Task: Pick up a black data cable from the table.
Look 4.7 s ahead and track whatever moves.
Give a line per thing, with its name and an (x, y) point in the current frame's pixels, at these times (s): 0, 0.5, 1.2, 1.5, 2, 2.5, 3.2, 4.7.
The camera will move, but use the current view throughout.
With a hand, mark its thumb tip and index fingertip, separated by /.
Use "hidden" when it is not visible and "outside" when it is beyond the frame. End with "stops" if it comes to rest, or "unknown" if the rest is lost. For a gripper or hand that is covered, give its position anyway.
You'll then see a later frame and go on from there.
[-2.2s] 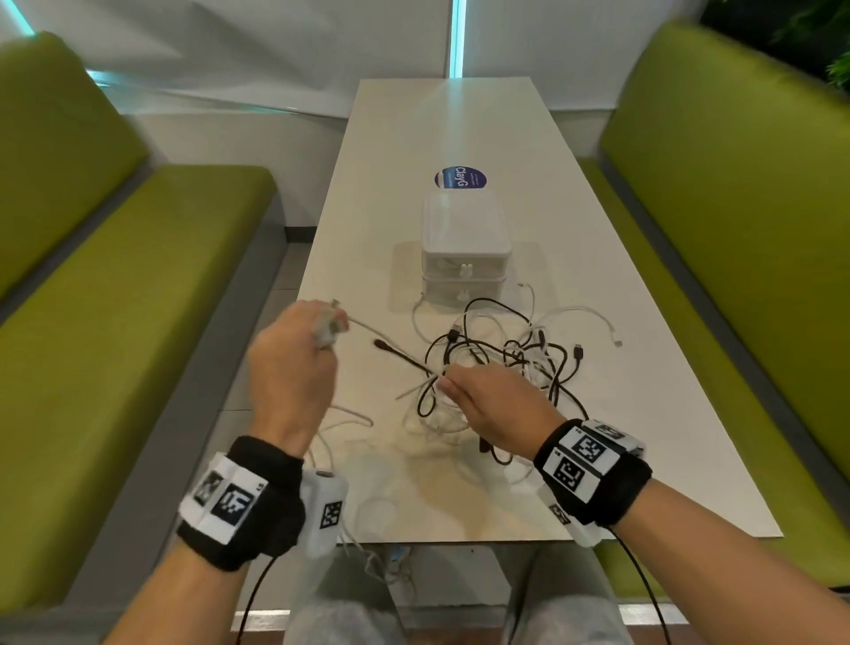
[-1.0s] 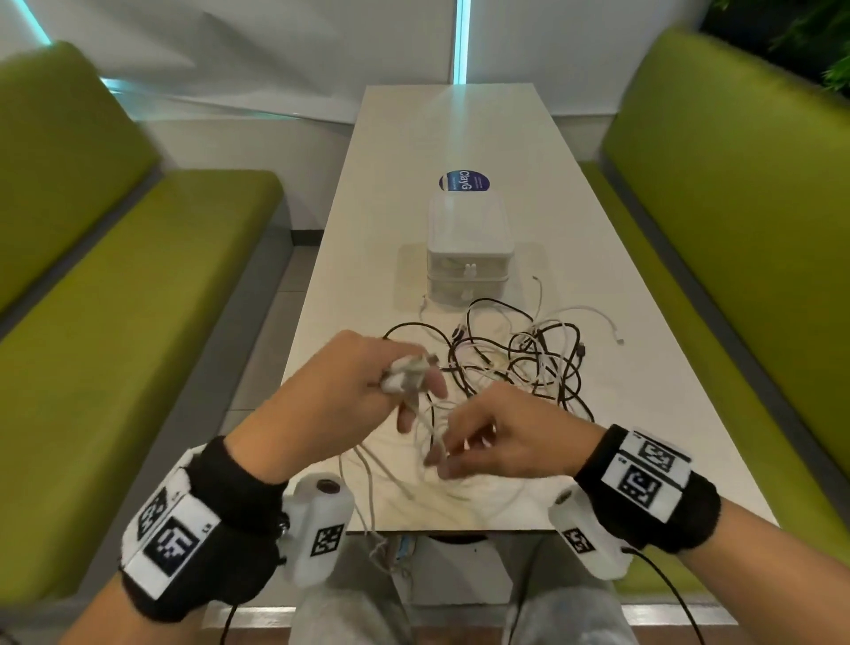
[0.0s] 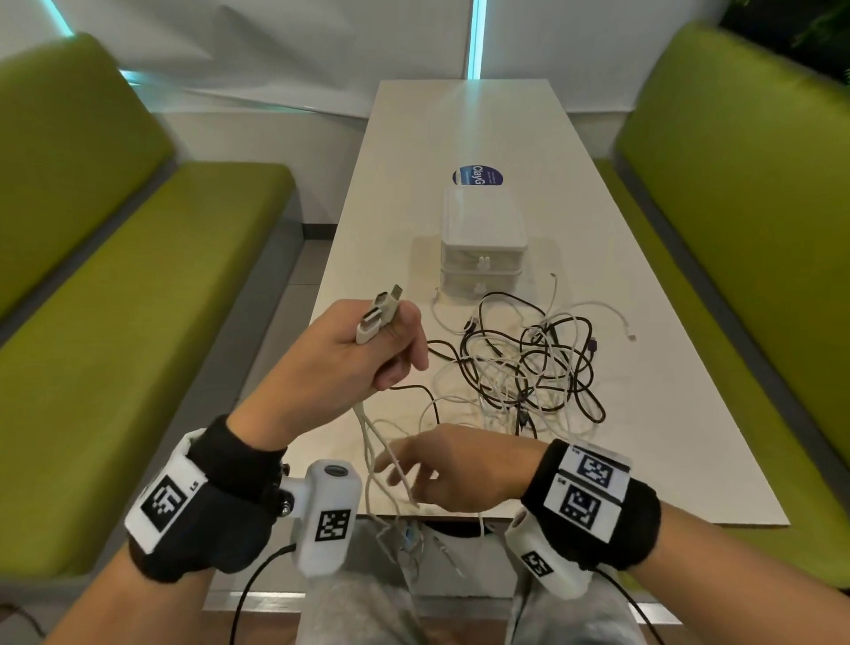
bunch of white data cables: (377, 317) (385, 315) (397, 314) (399, 317) (413, 324) (415, 326) (437, 358) (439, 355)
left hand: (416, 302)/(422, 365) (427, 295)/(428, 364) (439, 298)/(445, 362) (444, 295)/(453, 367) (450, 303)/(460, 370) (453, 308)/(461, 369) (462, 346)/(464, 386) (477, 337)/(456, 383)
right hand: (415, 489)/(375, 474) (409, 422)/(397, 389) (414, 468)/(414, 463) (441, 441)/(454, 445) (474, 447)/(473, 457) (496, 476)/(496, 477) (483, 370)/(472, 377) (492, 379)/(483, 403)

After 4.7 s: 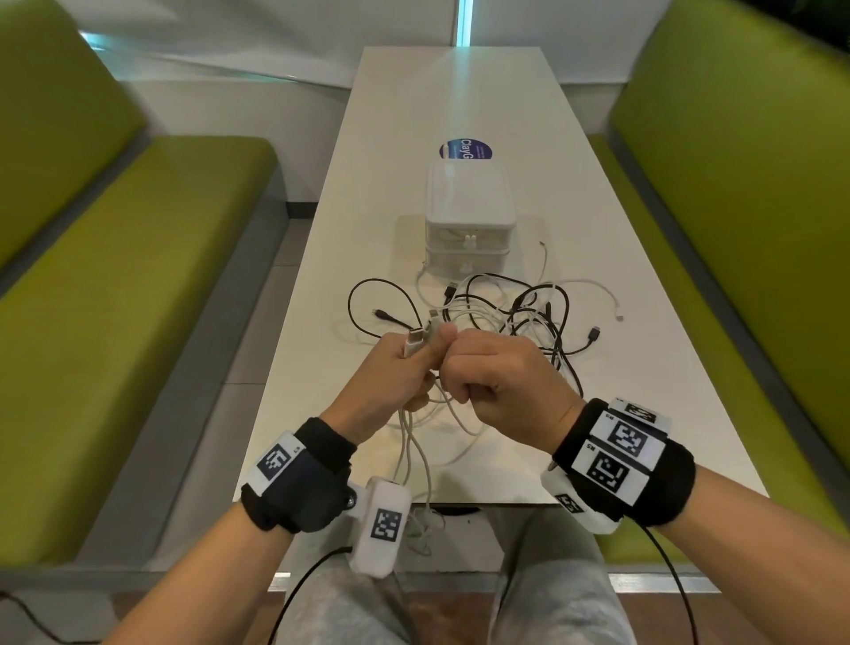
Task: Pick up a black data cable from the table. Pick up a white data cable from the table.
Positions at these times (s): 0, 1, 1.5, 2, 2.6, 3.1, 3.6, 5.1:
bunch of white data cables: (418, 340) (386, 326) (385, 321) (339, 310) (380, 320) (397, 320) (351, 290) (448, 331)
tangle of black and white cables: (511, 313) (511, 313) (511, 313) (511, 313) (511, 313) (493, 320) (488, 324) (502, 314)
left hand: (458, 320)/(437, 369) (410, 299)/(430, 343) (425, 299)/(457, 325) (361, 278)/(400, 351) (402, 305)/(405, 353) (391, 325)/(412, 350) (333, 293)/(349, 308) (431, 324)/(452, 321)
right hand: (474, 365)/(465, 390) (407, 372)/(412, 408) (411, 365)/(402, 381) (419, 365)/(418, 378) (461, 382)/(495, 400) (479, 357)/(512, 381) (489, 336)/(512, 359) (458, 352)/(475, 363)

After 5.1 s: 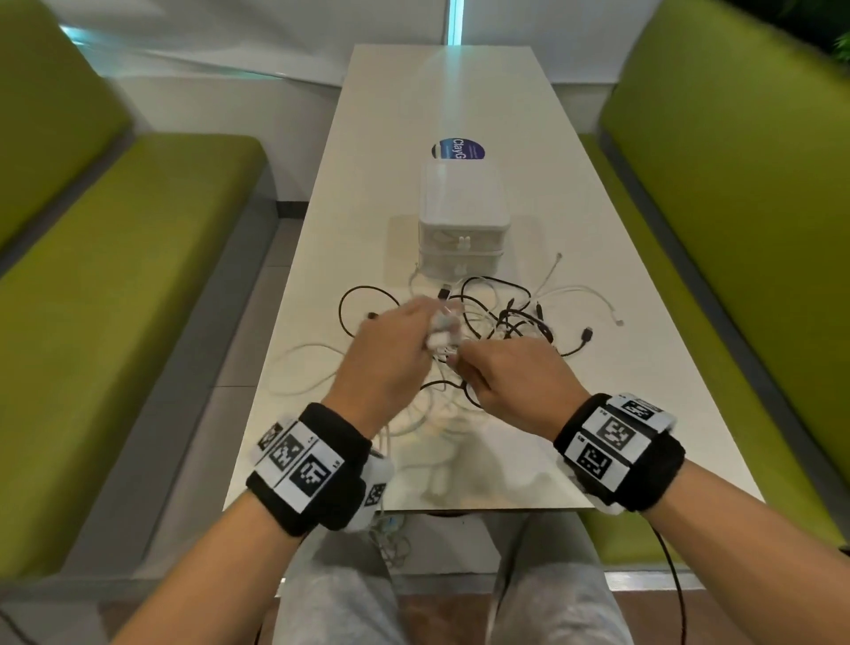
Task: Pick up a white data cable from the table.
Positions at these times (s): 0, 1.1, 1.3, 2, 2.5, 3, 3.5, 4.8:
bunch of white data cables: (442, 335) (430, 318) (458, 336) (343, 281) (309, 275) (249, 262) (453, 341) (395, 370)
tangle of black and white cables: (498, 319) (475, 334) (491, 335) (478, 335) (478, 337) (483, 328) (498, 324) (486, 349)
left hand: (425, 328)/(446, 325) (405, 321)/(422, 251) (428, 335)/(466, 274) (326, 285)/(342, 290) (284, 278)/(303, 292) (242, 263)/(267, 272) (420, 339)/(464, 301) (384, 363)/(424, 380)
right hand: (453, 357)/(470, 368) (469, 332)/(490, 348) (475, 326)/(492, 343) (475, 351)/(502, 365) (500, 385)/(490, 378) (461, 350)/(473, 380) (454, 347)/(454, 365) (450, 497)/(453, 489)

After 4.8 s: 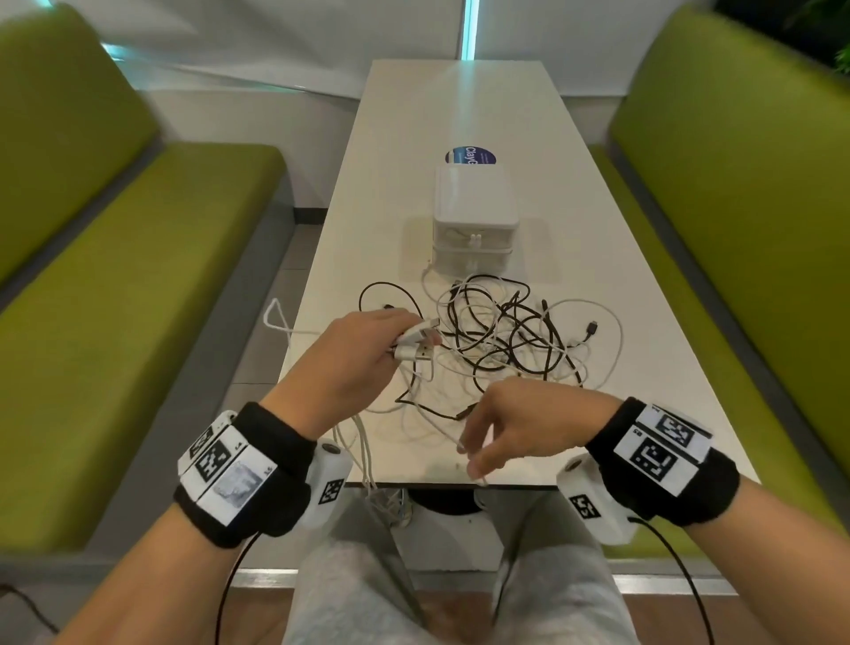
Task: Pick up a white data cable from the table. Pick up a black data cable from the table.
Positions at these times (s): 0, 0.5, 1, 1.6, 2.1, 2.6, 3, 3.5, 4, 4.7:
bunch of white data cables: (414, 343) (359, 327) (353, 333) (348, 317) (337, 319) (376, 324) (402, 333) (445, 351) (414, 313) (411, 338)
black data cable: (414, 396) (414, 396) (414, 396) (414, 396) (414, 396) (412, 417) (430, 375) (461, 331) (423, 276) (426, 306)
left hand: (404, 338)/(440, 351) (379, 319)/(400, 353) (382, 313)/(407, 361) (375, 295)/(406, 357) (361, 295)/(391, 357) (399, 305)/(420, 359) (427, 318)/(449, 349) (456, 345)/(456, 363) (442, 286)/(444, 334) (455, 345)/(428, 333)
right hand: (462, 463)/(464, 458) (474, 534)/(459, 540) (410, 394)/(422, 385) (500, 373)/(501, 386) (446, 381)/(437, 384) (480, 425)/(463, 423) (454, 388)/(460, 391) (456, 340)/(451, 336) (423, 365)/(406, 349) (437, 340)/(455, 365)

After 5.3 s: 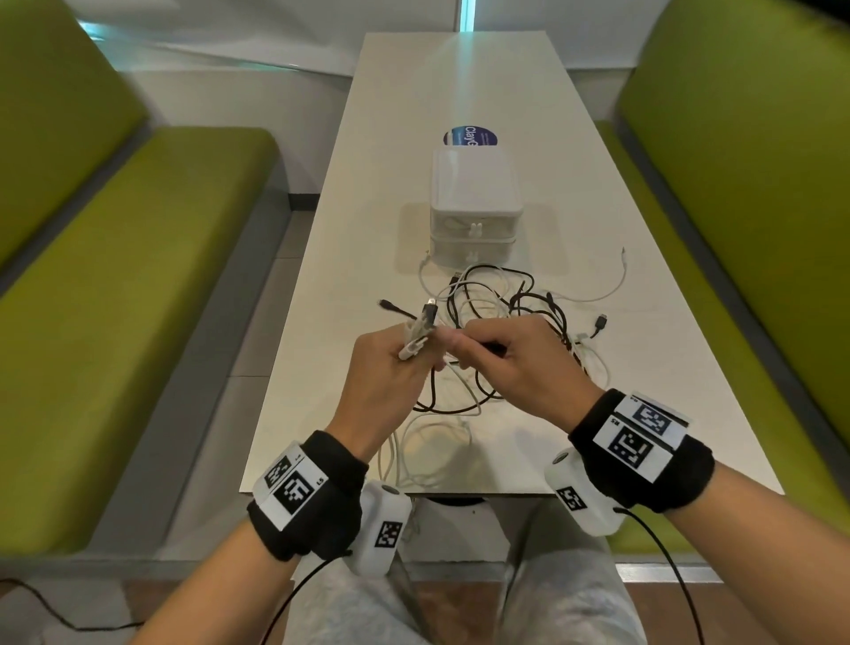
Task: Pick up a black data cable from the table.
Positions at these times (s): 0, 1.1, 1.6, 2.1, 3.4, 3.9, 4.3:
bunch of white data cables: (417, 338) (447, 348) (436, 339) (370, 305) (358, 285) (420, 321) (365, 299)
black data cable: (430, 314) (450, 317) (443, 313) (410, 313) (350, 269) (410, 307) (401, 319)
left hand: (454, 323)/(452, 356) (444, 346)/(439, 362) (427, 327)/(447, 314) (361, 297)/(370, 310) (339, 283)/(356, 271) (419, 309)/(428, 313) (359, 278)/(379, 239)
right hand: (445, 334)/(453, 368) (457, 333)/(483, 370) (455, 337)/(471, 367) (457, 335)/(482, 356) (476, 323)/(500, 345) (469, 327)/(489, 343) (466, 328)/(489, 346)

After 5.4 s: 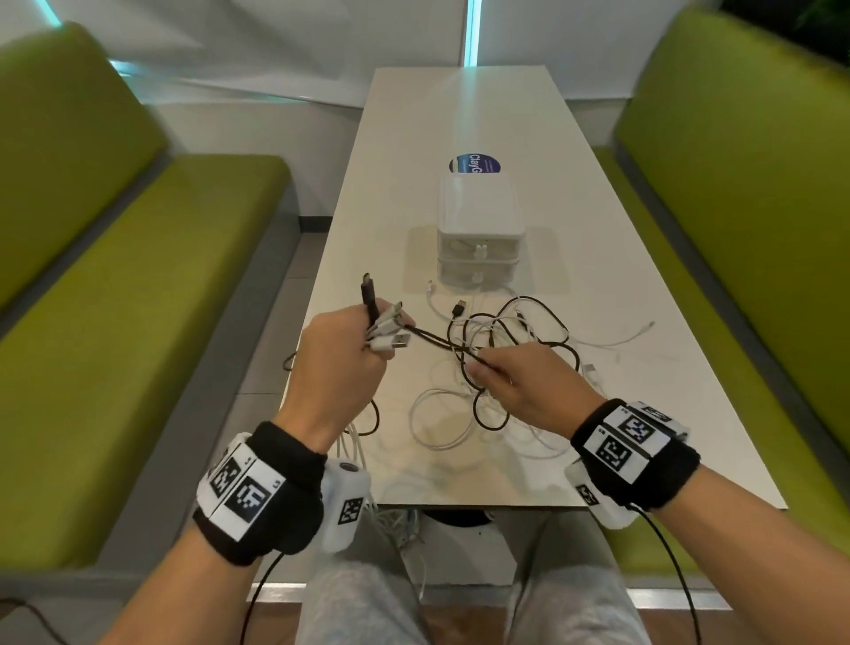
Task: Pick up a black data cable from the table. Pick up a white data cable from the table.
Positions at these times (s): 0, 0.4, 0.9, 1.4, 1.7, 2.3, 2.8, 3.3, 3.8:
bunch of white data cables: (386, 332) (437, 401) (397, 356) (341, 345) (334, 337) (307, 315) (376, 358) (420, 425) (414, 445)
black data cable: (422, 335) (471, 449) (425, 459) (424, 428) (434, 446) (399, 436) (399, 429) (430, 390) (447, 367)
left hand: (378, 332)/(421, 337) (467, 402)/(461, 423) (435, 334)/(451, 404) (382, 316)/(403, 393) (368, 307)/(392, 383) (339, 280)/(368, 353) (399, 343)/(406, 384) (436, 456)/(404, 446) (414, 492)/(407, 476)
right hand: (466, 365)/(496, 383) (484, 495)/(456, 458) (423, 444)/(416, 416) (450, 457)/(476, 469) (461, 501)/(470, 484) (472, 466)/(456, 456) (444, 377)/(441, 370) (462, 360)/(467, 346) (511, 315)/(525, 302)

